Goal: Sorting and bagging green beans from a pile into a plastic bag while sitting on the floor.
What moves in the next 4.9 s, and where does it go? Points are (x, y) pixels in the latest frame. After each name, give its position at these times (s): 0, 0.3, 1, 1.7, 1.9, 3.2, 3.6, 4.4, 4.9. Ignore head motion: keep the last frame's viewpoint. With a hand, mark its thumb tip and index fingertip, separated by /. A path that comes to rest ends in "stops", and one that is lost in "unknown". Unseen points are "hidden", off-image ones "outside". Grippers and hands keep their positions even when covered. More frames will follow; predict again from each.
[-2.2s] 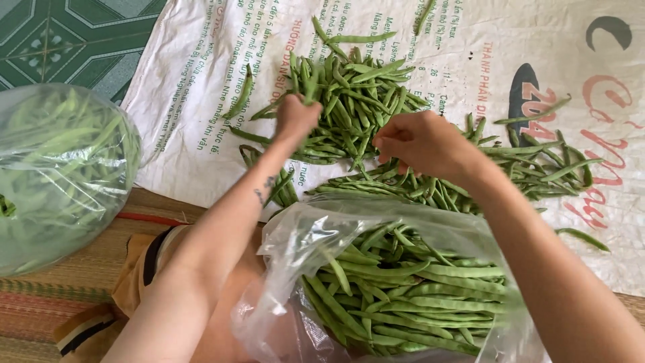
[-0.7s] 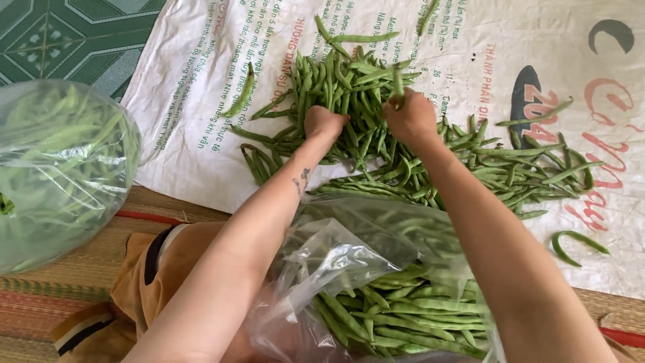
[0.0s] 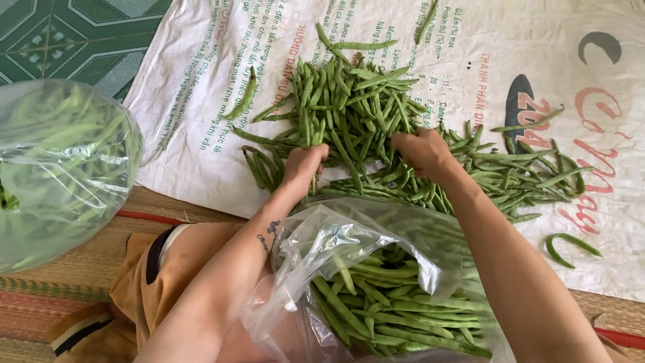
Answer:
open clear plastic bag of beans: (378, 282) (378, 282) (378, 282) (408, 295) (408, 299) (425, 277) (421, 280) (434, 343) (434, 343)
pile of loose green beans: (388, 143) (388, 143) (388, 143) (388, 143) (388, 143) (422, 151) (426, 161) (420, 182) (437, 189)
handful of green beans: (312, 141) (330, 140) (282, 152) (353, 268) (364, 261) hidden hidden hidden hidden
handful of green beans: (405, 126) (394, 118) (509, 164) (459, 291) (425, 290) hidden hidden hidden hidden
left hand: (325, 153)/(323, 163) (349, 153)/(334, 169) (313, 202)/(317, 220) (321, 265)/(347, 203) (334, 263)/(356, 218) (417, 56)/(393, 28) (420, 124)/(422, 100) (375, 191)/(374, 162) (300, 189)/(303, 168)
right hand: (399, 142)/(406, 146) (385, 123)/(388, 142) (483, 179)/(455, 178) (482, 300)/(484, 262) (444, 308)/(447, 275) (376, 275)/(388, 228) (381, 286)/(391, 237) (396, 285)/(409, 247) outside

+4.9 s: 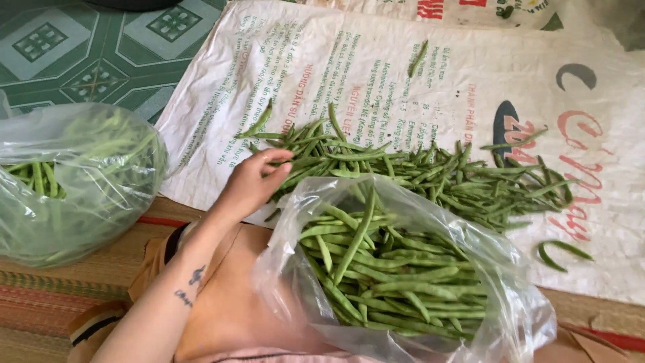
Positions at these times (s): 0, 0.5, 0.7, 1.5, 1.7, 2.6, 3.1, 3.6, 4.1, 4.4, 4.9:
handful of green beans: hidden hidden hidden hidden hidden hidden hidden (296, 165) (314, 172) (312, 173) (294, 156)
left hand: (289, 168)/(293, 155) (268, 189)/(278, 178) (269, 193)/(282, 181) (294, 174)/(301, 168) (292, 165)/(301, 158) (298, 168)/(305, 159) (295, 179)/(297, 169) (294, 174)/(293, 167) (309, 181)/(314, 171) (307, 179)/(310, 170) (295, 166)/(299, 166)
right hand: (358, 338)/(349, 299) (47, 194)/(145, 148) (324, 84)/(322, 85) unknown

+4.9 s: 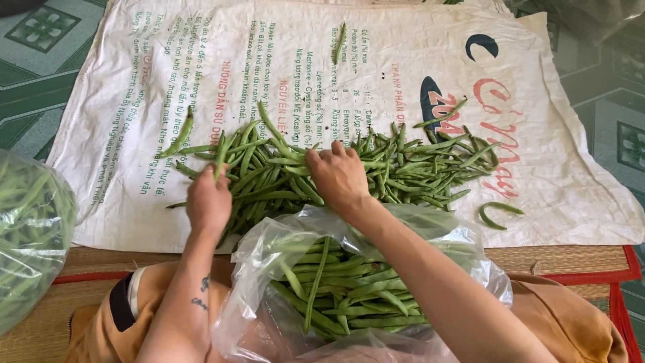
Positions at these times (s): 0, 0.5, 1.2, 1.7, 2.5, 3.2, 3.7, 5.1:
handful of green beans: (220, 161) (244, 175) (239, 160) (261, 181) (233, 153) (193, 134) (392, 287) hidden
handful of green beans: (302, 166) (314, 179) (314, 148) (293, 154) (291, 151) (317, 260) (382, 256) hidden
left hand: (222, 172)/(227, 172) (243, 181)/(237, 171) (250, 170)/(241, 172) (267, 195)/(257, 194) (249, 168)/(234, 164) (205, 126)/(198, 113) (361, 285)/(370, 273) (267, 188)/(257, 182)
right hand: (316, 167)/(314, 160) (326, 189)/(324, 173) (316, 163)/(318, 148) (301, 164)/(301, 154) (296, 170)/(307, 166) (334, 289)/(309, 227) (402, 265)/(384, 238) (305, 178)/(311, 177)

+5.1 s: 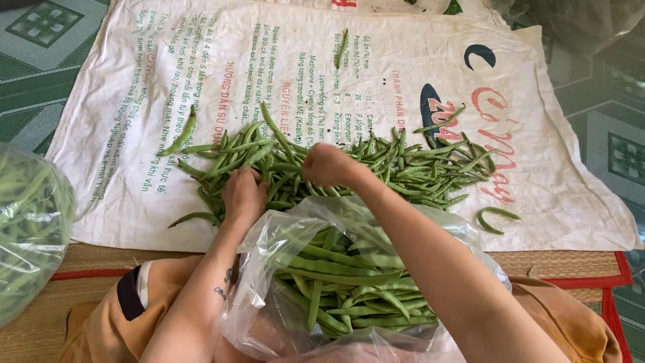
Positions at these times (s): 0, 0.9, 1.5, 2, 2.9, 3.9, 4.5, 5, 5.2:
handful of green beans: (252, 161) (245, 164) (240, 153) (250, 165) (263, 156) (289, 154) (276, 156) (315, 311) (348, 297)
handful of green beans: (297, 166) (336, 151) (306, 150) (319, 101) (320, 133) (330, 137) (348, 123) (433, 219) (386, 274)
left hand: (267, 185)/(257, 180) (247, 171)/(239, 165) (250, 172)/(246, 176) (263, 177)/(255, 177) (275, 172)/(273, 175) (306, 165)/(288, 178) (284, 148)/(286, 149) (288, 316)/(322, 311) (310, 288)/(328, 286)
right hand: (305, 176)/(311, 176) (339, 162)/(349, 154) (307, 167)/(321, 157) (307, 123)/(319, 119) (309, 155)/(333, 150) (334, 160)/(347, 158) (341, 143)/(348, 143) (388, 255)/(377, 265) (403, 304)/(390, 288)

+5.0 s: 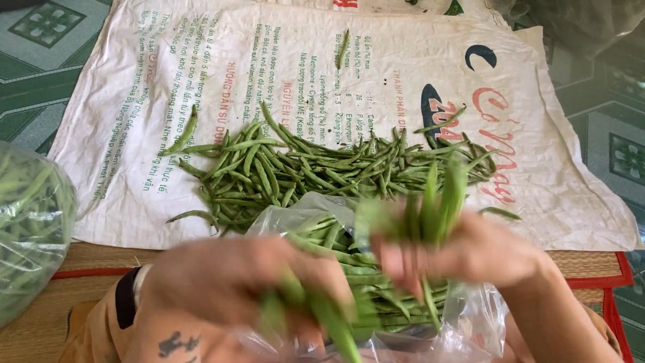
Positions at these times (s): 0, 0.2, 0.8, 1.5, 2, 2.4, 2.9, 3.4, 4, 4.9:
handful of green beans: (312, 308) (348, 296) hidden hidden hidden hidden hidden hidden hidden hidden
handful of green beans: (431, 217) (385, 274) (382, 252) hidden hidden hidden hidden hidden hidden hidden
handful of green beans: hidden hidden hidden hidden (209, 175) (248, 193) (184, 182) (280, 175) (243, 146) (251, 145)
handful of green beans: hidden hidden hidden hidden hidden hidden hidden (321, 129) (321, 136) (307, 144)
left hand: (285, 312)/(320, 308) (310, 287)/(328, 285) (284, 260)/(311, 253) (244, 206)/(244, 198) (201, 203)/(200, 196) (242, 213)/(242, 203) (192, 195)/(198, 208) (276, 181)/(276, 170) (248, 162)/(233, 150) (255, 165)/(243, 160)
right hand: (386, 253)/(375, 263) (402, 304)/(389, 288) (397, 277)/(374, 224) (283, 204)/(272, 208) (276, 177)/(281, 180) (289, 169)/(300, 162) (261, 178)/(278, 180) (312, 147)/(328, 143) (312, 139)/(303, 153) (296, 159)/(294, 159)

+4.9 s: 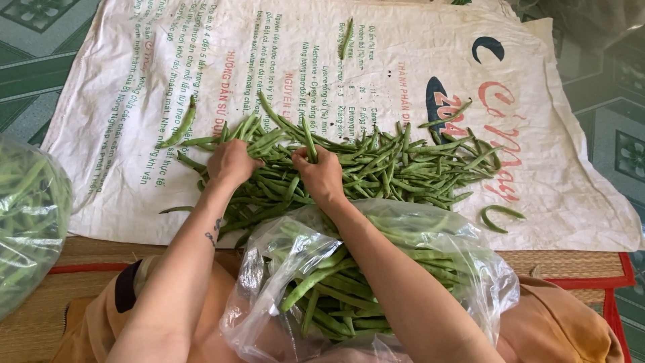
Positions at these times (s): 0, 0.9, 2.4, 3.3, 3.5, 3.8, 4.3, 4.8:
handful of green beans: (252, 141) (236, 135) (232, 135) (273, 155) (271, 151) (246, 111) (378, 205) hidden
handful of green beans: (309, 141) (319, 143) (347, 128) (316, 142) (332, 131) (365, 110) (405, 188) (316, 289)
left hand: (256, 162)/(243, 156) (259, 137)/(260, 151) (233, 151)/(223, 149) (273, 168)/(272, 158) (269, 166)/(269, 152) (270, 121)/(274, 117) (389, 258)/(392, 211) (249, 257)/(254, 255)
right hand: (299, 157)/(296, 156) (297, 149)/(304, 166) (347, 144)/(350, 141) (328, 155)/(333, 144) (334, 147)/(347, 137) (336, 123)/(349, 132) (350, 185)/(358, 186) (339, 294)/(338, 262)

